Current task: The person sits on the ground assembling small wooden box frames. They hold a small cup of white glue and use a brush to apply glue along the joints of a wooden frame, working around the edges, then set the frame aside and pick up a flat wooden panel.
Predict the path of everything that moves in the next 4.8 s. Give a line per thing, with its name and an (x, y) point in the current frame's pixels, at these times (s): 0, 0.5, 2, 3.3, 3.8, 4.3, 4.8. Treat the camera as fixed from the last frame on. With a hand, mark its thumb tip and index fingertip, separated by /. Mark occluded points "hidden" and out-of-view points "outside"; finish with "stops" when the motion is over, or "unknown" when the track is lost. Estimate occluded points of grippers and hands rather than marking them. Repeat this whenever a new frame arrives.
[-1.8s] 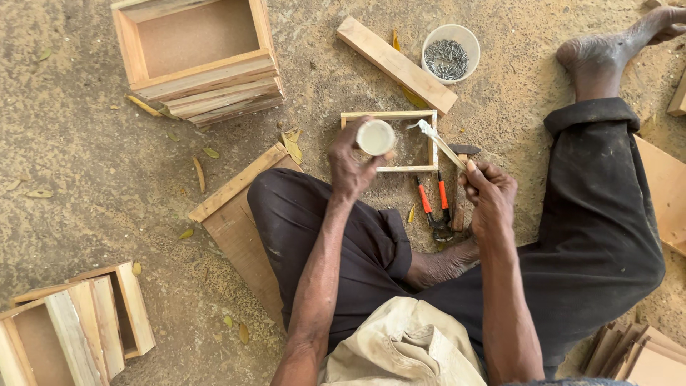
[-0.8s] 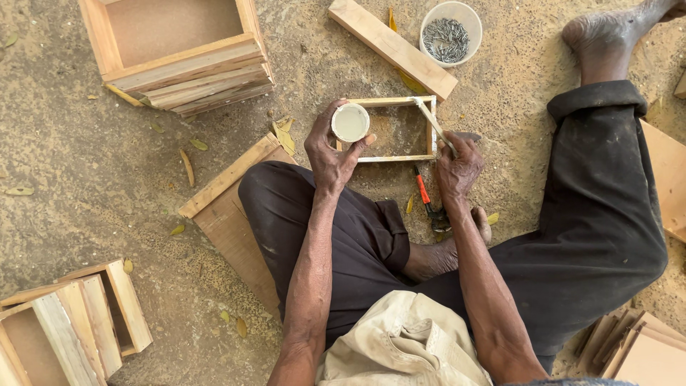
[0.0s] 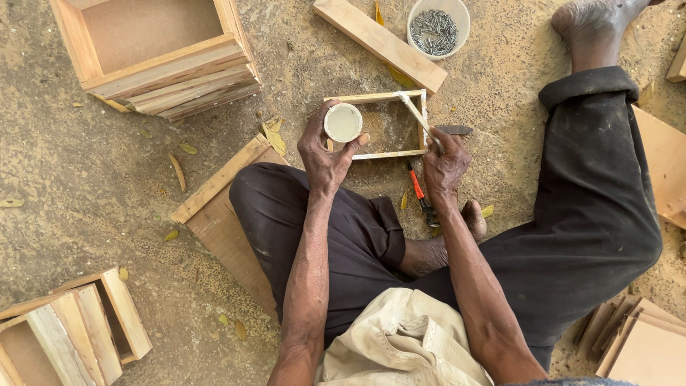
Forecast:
small cup of white glue: (343, 123) (346, 124) (346, 125) (353, 121) (378, 134) (383, 143) (374, 135)
thin wooden glue brush stick: (420, 119) (429, 120) (427, 121) (443, 135) (434, 162) (402, 152) (413, 151)
left hand: (369, 136)/(339, 103) (371, 138)/(341, 104) (372, 139)/(343, 104) (375, 135)/(348, 102) (387, 140)/(373, 108) (392, 148)/(383, 114) (386, 145)/(371, 110)
right hand: (431, 132)/(432, 126) (437, 131)/(438, 124) (437, 134)/(437, 126) (458, 150)/(457, 144) (464, 176)/(464, 174) (417, 166)/(412, 162) (437, 156)/(434, 152)

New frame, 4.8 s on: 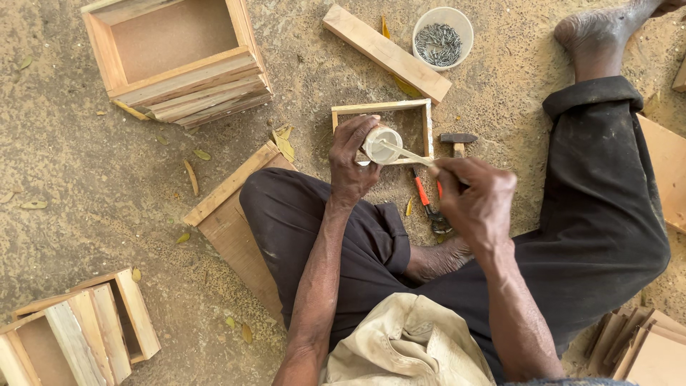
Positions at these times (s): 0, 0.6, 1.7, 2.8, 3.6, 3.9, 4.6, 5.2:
small cup of white glue: (382, 145) (378, 136) (363, 127) (326, 114) stops
thin wooden glue brush stick: (419, 160) (419, 157) (417, 133) (398, 119) (376, 129) (376, 120) (384, 124) (406, 119)
left hand: (393, 154)/(378, 120) (394, 149)/(369, 112) (385, 143)/(358, 106) (356, 126)/(316, 94) stops
right hand: (443, 165)/(440, 161) (447, 165)/(445, 163) (442, 155)/(439, 153) (414, 130)/(412, 122) (385, 132)/(383, 125) (393, 127)/(388, 122) (405, 131)/(397, 127) (428, 135)/(418, 125)

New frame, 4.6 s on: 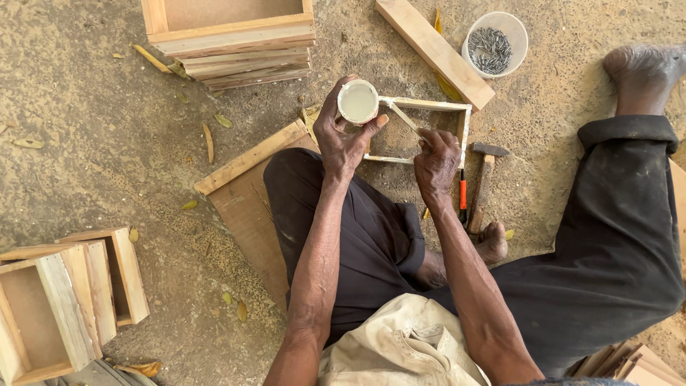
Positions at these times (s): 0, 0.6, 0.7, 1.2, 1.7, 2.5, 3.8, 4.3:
thin wooden glue brush stick: (407, 121) (430, 120) (432, 121) (438, 122) (416, 119) (400, 119) (437, 119) (440, 122)
right hand: (427, 133)/(420, 126) (448, 140)/(441, 128) (449, 143)/(444, 130) (449, 138)/(448, 131) (430, 138)/(426, 127) (412, 131)/(406, 122) (450, 142)/(448, 130) (445, 142)/(452, 129)

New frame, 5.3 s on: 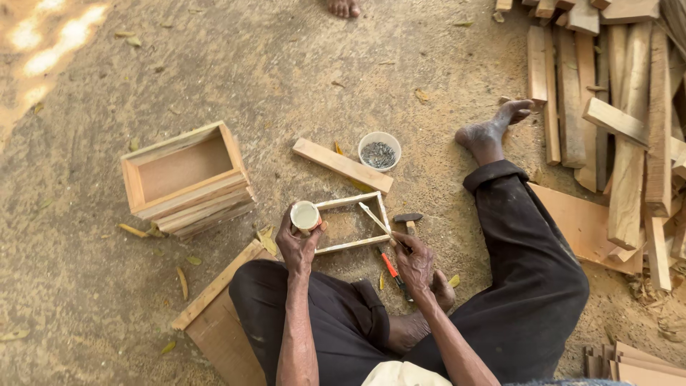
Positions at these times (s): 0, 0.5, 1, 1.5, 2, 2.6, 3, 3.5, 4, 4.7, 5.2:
small cup of white glue: (305, 217) (293, 218) (294, 225) (296, 225) (296, 224) (301, 221) (330, 219) (334, 225) (335, 228) (299, 222) (291, 225)
thin wooden glue brush stick: (378, 222) (353, 229) (338, 220) (344, 222) (344, 223) (374, 213) (366, 215) (353, 223) (352, 227) (376, 223) (355, 234)
left hand: (325, 223)/(300, 201) (315, 223)/(284, 207) (316, 227)/(284, 212) (320, 229)/(285, 213) (321, 228)/(287, 212) (323, 225)/(292, 208) (345, 224)/(321, 203) (346, 227)/(324, 206) (346, 231)/(324, 208) (320, 226)/(289, 210) (314, 229)/(280, 213)
right hand: (393, 240)/(394, 232) (371, 233)/(365, 226) (352, 219)/(349, 218) (359, 220)/(357, 222) (361, 221)/(357, 224) (396, 218)/(393, 216) (397, 217)/(390, 214) (383, 233)/(367, 225) (376, 230)/(366, 230) (397, 225)/(398, 221) (370, 230)/(367, 228)

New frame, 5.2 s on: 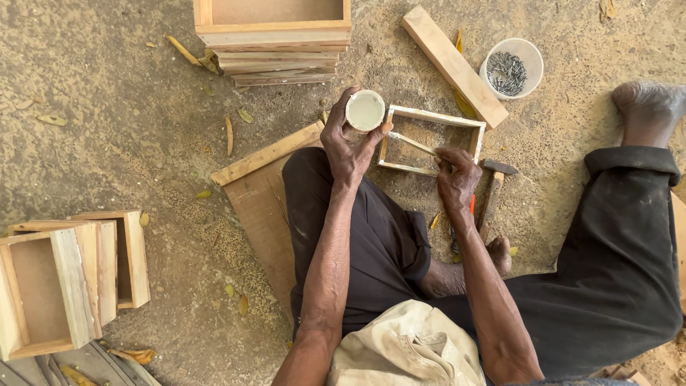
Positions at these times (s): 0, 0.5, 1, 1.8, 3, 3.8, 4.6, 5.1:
small cup of white glue: (366, 110) (368, 112) (369, 112) (369, 112) (369, 114) (371, 113) (361, 112) (375, 122)
thin wooden glue brush stick: (419, 147) (418, 150) (413, 157) (413, 156) (416, 139) (413, 165) (405, 180) (449, 179)
left hand: (390, 126)/(358, 90) (394, 127)/(362, 92) (394, 127)/(362, 92) (393, 127)/(362, 91) (395, 130)/(361, 93) (396, 129)/(363, 93) (387, 128)/(354, 92) (394, 138)/(372, 100)
right hand: (438, 149)/(436, 146) (439, 150)/(436, 151) (433, 156)/(430, 155) (434, 152)/(432, 152) (435, 135)/(431, 138) (438, 164)/(433, 168) (427, 194)/(423, 186) (469, 198)/(468, 191)

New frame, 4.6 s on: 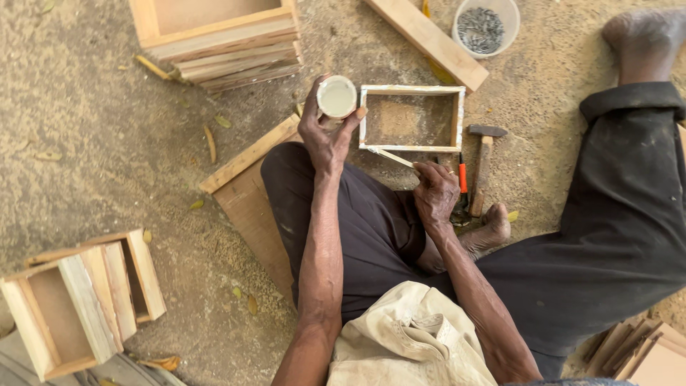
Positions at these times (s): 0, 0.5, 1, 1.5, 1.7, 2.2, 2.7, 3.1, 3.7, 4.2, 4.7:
small cup of white glue: (337, 98) (355, 105) (411, 133) (421, 140) (422, 141) (428, 144) (436, 149) (514, 122) (538, 101) (551, 88) (551, 88)
thin wooden glue brush stick: (398, 160) (443, 151) (428, 136) (432, 140) (431, 141) (433, 140) (437, 139) (516, 107) (544, 87) (566, 86) (566, 86)
left hand: (365, 109)/(327, 78) (377, 118)/(348, 83) (427, 153)/(411, 109) (435, 161)/(421, 118) (437, 165)/(423, 121) (439, 163)/(429, 123) (436, 150)/(437, 127) (446, 169)/(428, 120) (435, 175)/(426, 136) (410, 159)/(402, 126) (398, 144)/(393, 110)
right hand: (422, 170)/(417, 163) (466, 167)/(463, 160) (455, 160)/(457, 146) (452, 164)/(450, 152) (450, 167)/(447, 153) (452, 170)/(454, 151) (433, 161)/(458, 116) (513, 123)/(535, 102) (520, 107)/(565, 62) (633, 328)/outside outside

